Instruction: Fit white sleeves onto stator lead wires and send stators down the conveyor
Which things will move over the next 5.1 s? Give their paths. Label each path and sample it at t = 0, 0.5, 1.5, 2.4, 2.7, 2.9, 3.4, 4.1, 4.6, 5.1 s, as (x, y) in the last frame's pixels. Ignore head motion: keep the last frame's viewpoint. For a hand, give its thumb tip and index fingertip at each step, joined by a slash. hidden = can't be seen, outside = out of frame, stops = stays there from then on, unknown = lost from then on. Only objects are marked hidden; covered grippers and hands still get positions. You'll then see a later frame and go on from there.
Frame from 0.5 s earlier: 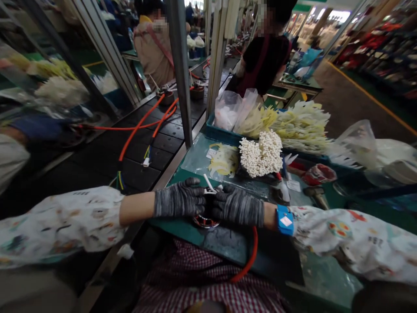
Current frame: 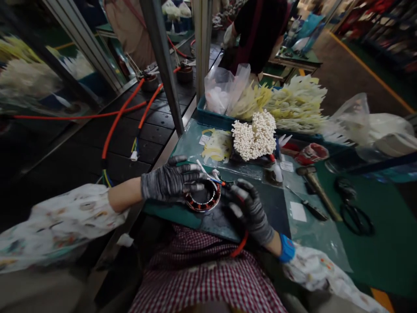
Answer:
stator with orange cable and white-sleeved leads: (203, 193) (204, 193) (210, 199) (205, 197) (201, 192) (201, 192) (201, 193) (203, 192) (202, 190) (208, 204)
left hand: (189, 199)/(201, 191) (222, 184)/(227, 179) (229, 199)/(234, 197) (215, 221)/(221, 209) (178, 150)/(185, 152) (209, 154)/(200, 156) unknown
right hand: (231, 201)/(227, 191) (244, 195)/(238, 188) (238, 221)/(235, 205) (242, 184)/(236, 179) (221, 199)/(214, 193) (204, 204)/(200, 196) (212, 204)/(209, 196) (225, 191)/(221, 184) (194, 204)/(191, 197) (202, 225)/(191, 221)

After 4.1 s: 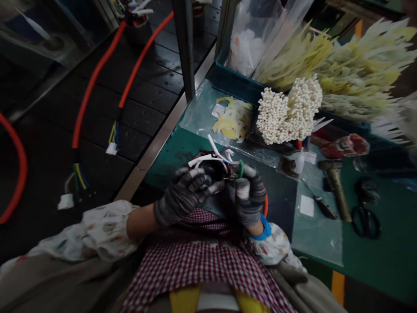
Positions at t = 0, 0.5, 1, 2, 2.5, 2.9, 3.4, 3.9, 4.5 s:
stator with orange cable and white-sleeved leads: (210, 173) (208, 170) (213, 185) (221, 192) (219, 188) (234, 189) (227, 183) (213, 164) (209, 164)
left hand: (201, 188)/(216, 186) (196, 172)/(201, 143) (202, 202)/(214, 173) (213, 205)/(231, 178) (223, 202)/(218, 173) (231, 199)/(244, 175) (224, 188)/(234, 167) (208, 168)/(213, 160) (203, 177)/(214, 177)
right hand: (237, 177)/(233, 168) (198, 183)/(195, 175) (204, 204)/(193, 199) unknown

